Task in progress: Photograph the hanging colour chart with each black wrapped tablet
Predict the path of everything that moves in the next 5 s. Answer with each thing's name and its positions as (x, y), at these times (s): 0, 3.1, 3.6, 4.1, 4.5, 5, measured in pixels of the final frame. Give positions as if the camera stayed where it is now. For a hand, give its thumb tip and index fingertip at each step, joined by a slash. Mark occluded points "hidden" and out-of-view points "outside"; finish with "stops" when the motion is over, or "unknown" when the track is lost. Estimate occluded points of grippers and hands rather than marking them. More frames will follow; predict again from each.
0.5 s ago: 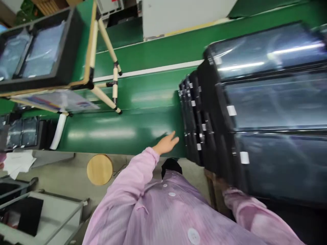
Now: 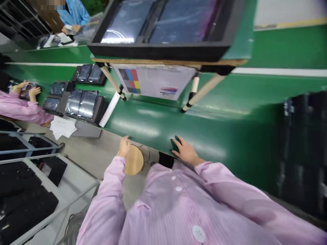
white foam strip: (109, 110) (109, 110) (109, 110) (112, 110) (113, 123) (110, 130)
black foam tray: (89, 76) (89, 76) (107, 87) (126, 100) (141, 112) (144, 120)
black wrapped tablet: (84, 73) (84, 73) (101, 83) (118, 94) (132, 102) (134, 113)
black wrapped tablet: (96, 73) (96, 73) (115, 85) (135, 99) (147, 109) (153, 119)
left hand: (135, 142)/(133, 137) (131, 127)/(132, 121) (131, 128)/(132, 121) (113, 116)/(108, 111) (115, 121)/(109, 117) (112, 128)/(111, 121)
right hand: (174, 150)/(173, 142) (126, 70)/(125, 75) unknown

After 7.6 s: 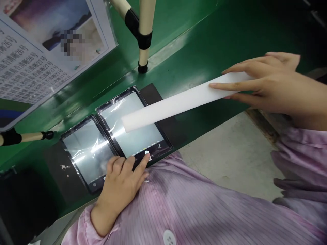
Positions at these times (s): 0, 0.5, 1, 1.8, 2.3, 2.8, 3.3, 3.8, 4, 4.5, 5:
white foam strip: (194, 98) (195, 101) (190, 86) (198, 93) stops
black wrapped tablet: (89, 151) (89, 151) (89, 151) (92, 157) (93, 160) (12, 199) (34, 155) (26, 159) (26, 160) (77, 210) (89, 175)
left hand: (143, 170)/(147, 156) (119, 186)/(122, 173) (114, 189)/(112, 176) unknown
right hand: (230, 88)/(214, 88) (232, 105)/(214, 92) (189, 119)/(203, 97) (156, 139)/(164, 108) (121, 189)/(112, 166) outside/(70, 193) (96, 210)/(93, 159) (97, 215)/(92, 164) (100, 205)/(90, 161) unknown

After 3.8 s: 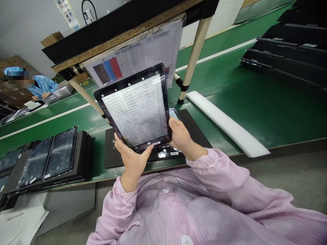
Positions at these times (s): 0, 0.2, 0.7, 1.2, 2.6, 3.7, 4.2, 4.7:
black wrapped tablet: (135, 110) (135, 110) (145, 135) (136, 144) hidden (129, 141) stops
black wrapped tablet: (170, 136) (170, 136) (170, 136) (170, 136) (129, 115) (138, 113) (137, 119) (153, 130)
left hand: (151, 144)/(116, 133) (147, 144)/(116, 133) (121, 144)/(119, 134) (117, 143)/(116, 138) (148, 149)/(115, 132) (152, 148)/(112, 137) (119, 147)/(112, 136) (134, 140)/(129, 132)
right hand: (169, 117)/(158, 119) (169, 118)/(157, 118) (174, 128)/(168, 98) (176, 120)/(177, 103) (192, 115)/(160, 107) (169, 111)/(150, 114) (173, 113)/(151, 107) (182, 110)/(178, 82)

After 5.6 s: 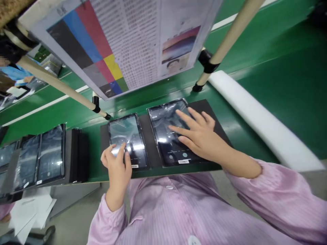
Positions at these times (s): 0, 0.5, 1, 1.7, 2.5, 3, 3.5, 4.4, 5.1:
white foam strip: (263, 121) (263, 121) (263, 121) hidden hidden (255, 113) (234, 124) (220, 112) (229, 115)
black foam tray: (40, 158) (40, 158) (40, 158) (59, 156) (111, 152) (159, 136) (158, 138) stops
black wrapped tablet: (27, 162) (27, 162) (27, 162) (37, 159) (82, 157) (139, 136) stops
black wrapped tablet: (51, 154) (51, 154) (51, 154) (71, 148) (135, 140) (190, 127) stops
left hand: (125, 153)/(126, 144) (127, 152)/(128, 143) (133, 151)/(134, 142) (0, 186)/(2, 187) (19, 208)/(17, 202) (98, 163)/(95, 158) (124, 174)/(128, 163) (190, 168)/(197, 157) (157, 173)/(165, 158)
right hand: (180, 136)/(170, 128) (203, 132)/(189, 133) (198, 137)/(184, 132) (71, 162)/(82, 146) (151, 134)/(152, 115) (238, 118)/(238, 106) (243, 133)/(227, 120) (231, 114)/(210, 113) (242, 117)/(219, 115)

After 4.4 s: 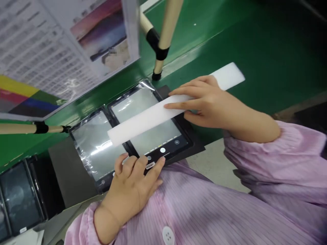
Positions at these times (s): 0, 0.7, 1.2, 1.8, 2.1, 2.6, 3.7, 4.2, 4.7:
white foam strip: (179, 103) (188, 105) (211, 94) (220, 102) stops
black wrapped tablet: (98, 148) (98, 148) (98, 148) (103, 155) (102, 156) (18, 224) (49, 177) hidden outside
left hand: (157, 175)/(162, 161) (129, 186)/(134, 169) (129, 188)/(127, 170) (79, 184)/(79, 172) (81, 180)/(86, 164) (46, 242)/(42, 207) (107, 200)/(32, 222) unknown
right hand: (187, 107)/(170, 107) (196, 109)/(177, 109) (204, 113)/(213, 100) (181, 131)/(182, 106) (160, 144)/(163, 115) unknown

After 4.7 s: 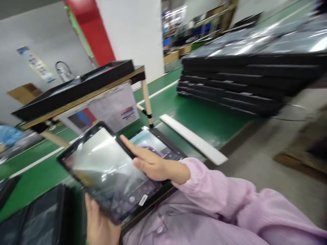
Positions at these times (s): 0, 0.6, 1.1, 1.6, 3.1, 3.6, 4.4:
black wrapped tablet: (108, 174) (119, 179) (105, 194) stops
black wrapped tablet: (153, 145) (153, 145) (153, 145) (148, 153) (111, 150) (116, 160) (143, 158)
left hand: (95, 196)/(94, 183) (94, 200)/(90, 190) (99, 188)/(93, 180) (136, 169)/(128, 165) (132, 181)/(89, 181) (97, 187)/(88, 176) (130, 170)/(121, 161)
right hand: (132, 161)/(120, 136) (128, 151)/(123, 129) (168, 135)/(164, 136) unknown

